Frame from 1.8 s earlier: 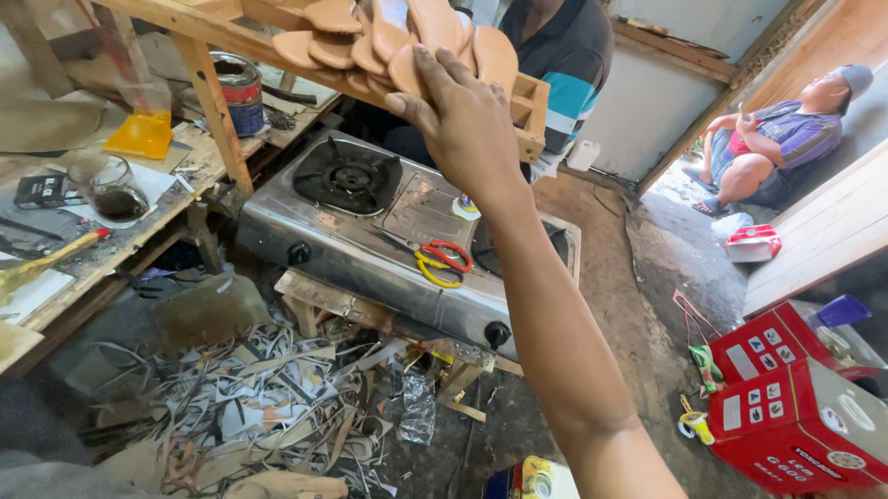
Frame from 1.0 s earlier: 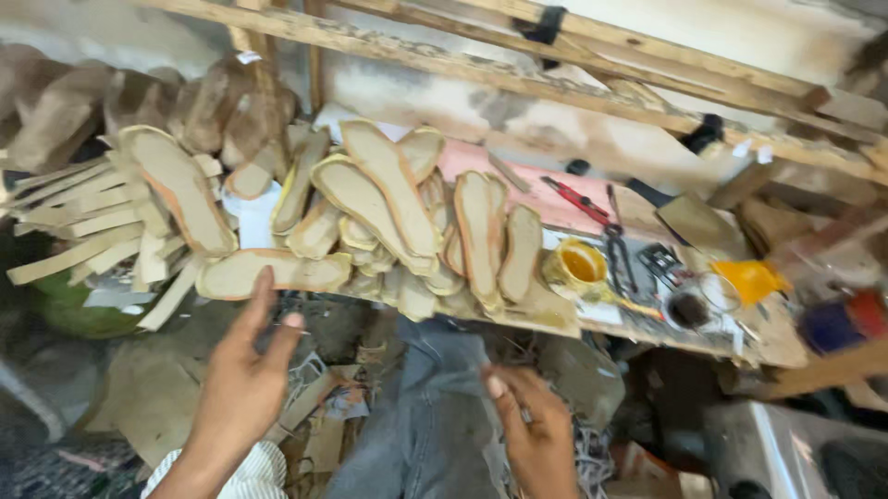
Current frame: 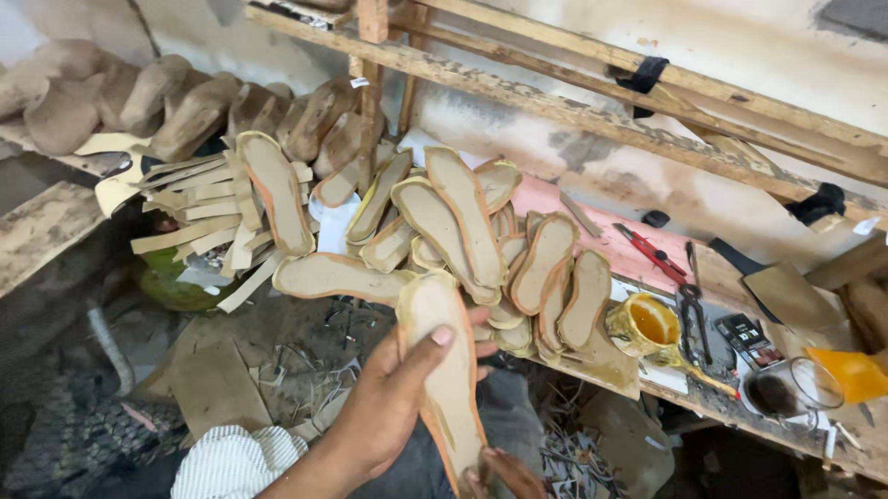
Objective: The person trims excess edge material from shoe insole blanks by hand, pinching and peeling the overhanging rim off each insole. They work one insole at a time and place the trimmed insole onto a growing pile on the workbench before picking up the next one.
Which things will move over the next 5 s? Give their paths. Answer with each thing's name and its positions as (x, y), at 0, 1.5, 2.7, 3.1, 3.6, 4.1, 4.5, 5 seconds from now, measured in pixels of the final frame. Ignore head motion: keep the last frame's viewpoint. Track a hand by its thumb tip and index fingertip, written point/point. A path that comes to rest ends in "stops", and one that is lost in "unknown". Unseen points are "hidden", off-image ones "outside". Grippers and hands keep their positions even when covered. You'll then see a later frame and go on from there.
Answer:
beige insole with orange rim: (444, 381) outside outside outside outside outside outside outside
left hand: (444, 344)/(465, 318) outside outside outside outside outside outside outside
right hand: (482, 471)/(483, 427) outside outside outside outside outside outside outside

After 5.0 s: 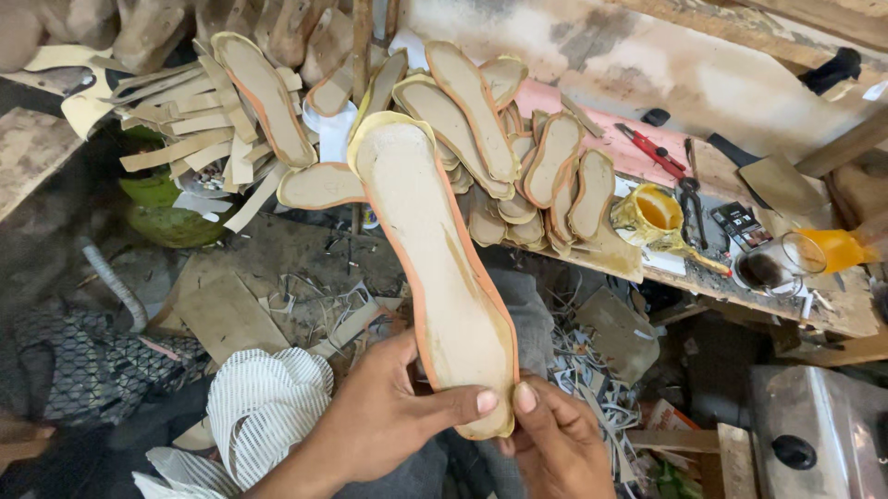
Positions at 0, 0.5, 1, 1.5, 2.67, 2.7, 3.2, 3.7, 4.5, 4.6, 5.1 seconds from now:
beige insole with orange rim: (437, 274) (383, 282) (383, 297) (411, 264) (462, 378) (460, 376) (433, 370) (423, 391) (464, 418) (470, 406) (444, 441)
left hand: (484, 396)/(483, 363) (492, 377)/(486, 346) (488, 372)/(488, 353) (490, 373)/(489, 361) (503, 391)/(492, 341) (502, 392)/(489, 342) (495, 415)/(491, 352) (478, 444)/(491, 319) (456, 342)/(458, 315) (464, 346)/(471, 318) (474, 378)/(481, 361)
right hand: (531, 384)/(496, 392) (542, 381)/(504, 380) (537, 400)/(504, 379) (515, 408)/(495, 410) (552, 397)/(530, 370) (553, 400)/(533, 368) (550, 372)/(526, 360) (540, 372)/(508, 367) (484, 444)/(502, 381) (486, 438)/(506, 376) (491, 421)/(517, 366)

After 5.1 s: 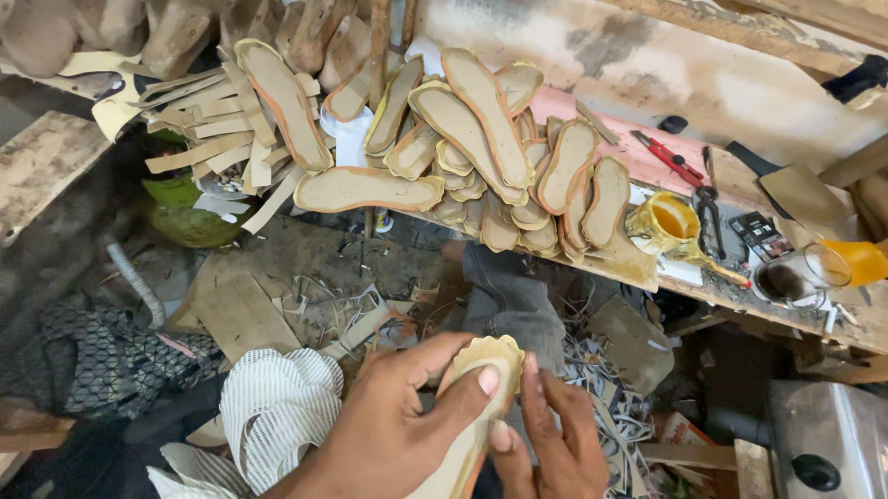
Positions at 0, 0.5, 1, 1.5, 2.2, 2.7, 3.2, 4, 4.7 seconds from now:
beige insole with orange rim: (458, 444) (415, 460) (399, 469) (403, 471) (470, 435) (331, 266) (372, 293) (385, 276) (382, 261)
left hand: (489, 382)/(495, 365) (481, 415)/(508, 394) (468, 430)/(502, 374) (477, 429)/(510, 373) (489, 398)/(493, 349) (444, 348)/(423, 306) (462, 371)/(447, 331) (478, 375)/(471, 337) (478, 379)/(475, 342)
right hand: (504, 425)/(531, 370) (523, 441)/(521, 393) (531, 439)/(516, 403) (520, 436)/(488, 432) (528, 386)/(501, 367) (529, 398)/(523, 371) (529, 408)/(512, 387) (530, 398)/(513, 388) (523, 399)/(508, 388)

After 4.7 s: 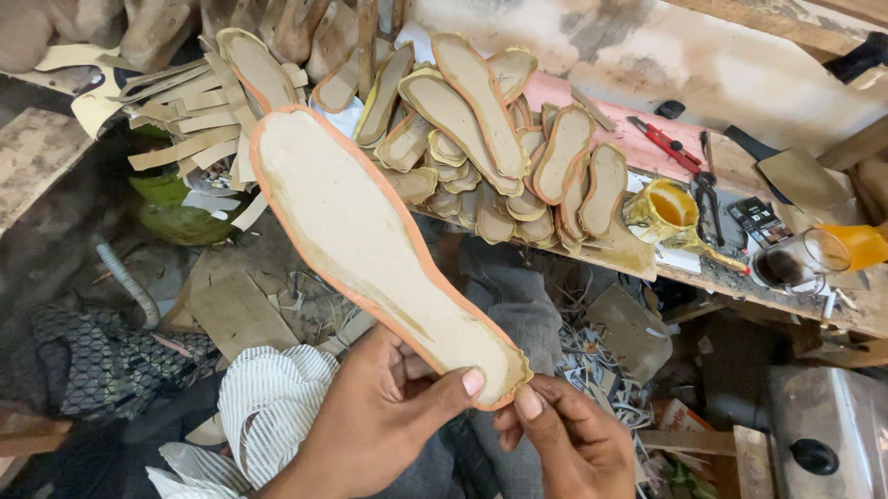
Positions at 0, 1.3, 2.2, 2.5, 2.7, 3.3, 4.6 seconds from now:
beige insole with orange rim: (377, 259) (438, 252) (451, 265) (454, 269) (455, 281) (444, 340) (420, 337)
left hand: (479, 380)/(475, 341) (465, 389)/(471, 339) (459, 396)/(476, 343) (455, 401)/(473, 348) (450, 408)/(471, 353) (460, 338)/(491, 338) (349, 303)/(330, 230)
right hand: (525, 396)/(510, 384) (506, 411)/(478, 418) (504, 408)/(477, 414) (496, 409)/(473, 416) (498, 420)/(473, 428) (459, 430)/(453, 439) (504, 455)/(503, 399)

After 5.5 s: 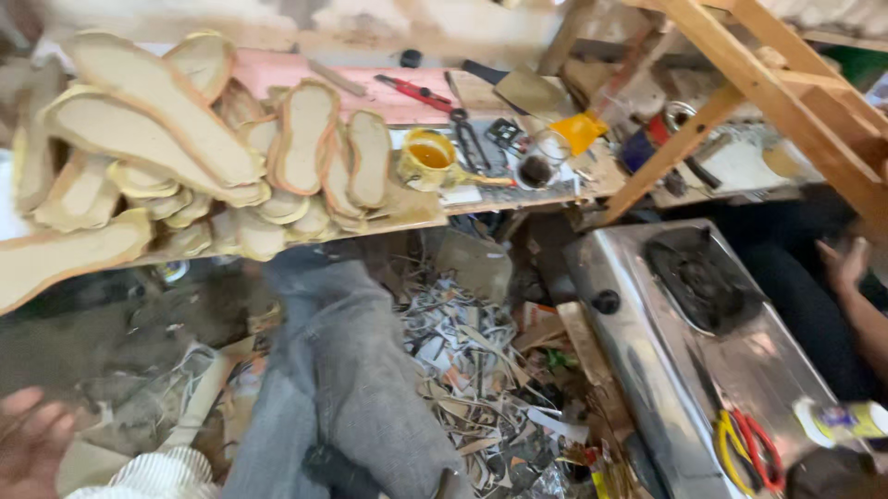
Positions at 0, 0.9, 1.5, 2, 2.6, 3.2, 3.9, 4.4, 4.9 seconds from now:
beige insole with orange rim and circle mark: (164, 111) (191, 88) (300, 422) (339, 478) (325, 476) (328, 496) outside outside outside
left hand: outside/(4, 401) (144, 391)/(164, 390) (285, 397)/(289, 341) (283, 454)/(289, 420) (286, 448)/(249, 386) (296, 464)/(294, 422) outside/(335, 436) (324, 476)/(321, 420) (311, 460)/(293, 415)
right hand: (810, 206)/(817, 179) (252, 155)/(272, 98) (355, 376)/(348, 310) (383, 470)/(366, 390) (361, 475)/(359, 379) (383, 446)/(365, 385) (390, 436)/(361, 457) (385, 407)/(365, 412) (351, 427)/(329, 403)

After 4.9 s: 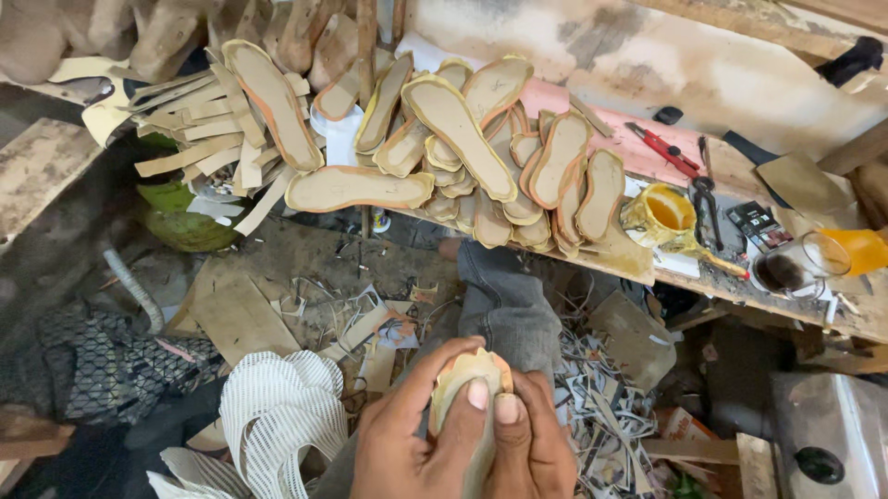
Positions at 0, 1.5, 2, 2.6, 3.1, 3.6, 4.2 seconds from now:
beige insole with orange rim and circle mark: (465, 437) (362, 328) (369, 304) (347, 280) (372, 266) (360, 269) (416, 285)
left hand: (475, 393)/(472, 350) (479, 376)/(472, 349) (477, 389)/(469, 353) (467, 391)/(466, 360) (458, 401)/(461, 373) (453, 389)/(452, 350) (456, 418)/(461, 375)
right hand: (510, 389)/(493, 361) (523, 410)/(518, 394) (524, 415)/(512, 407) (515, 413)/(507, 400) (502, 421)/(492, 413) (489, 421)/(497, 390) (501, 423)/(482, 412)

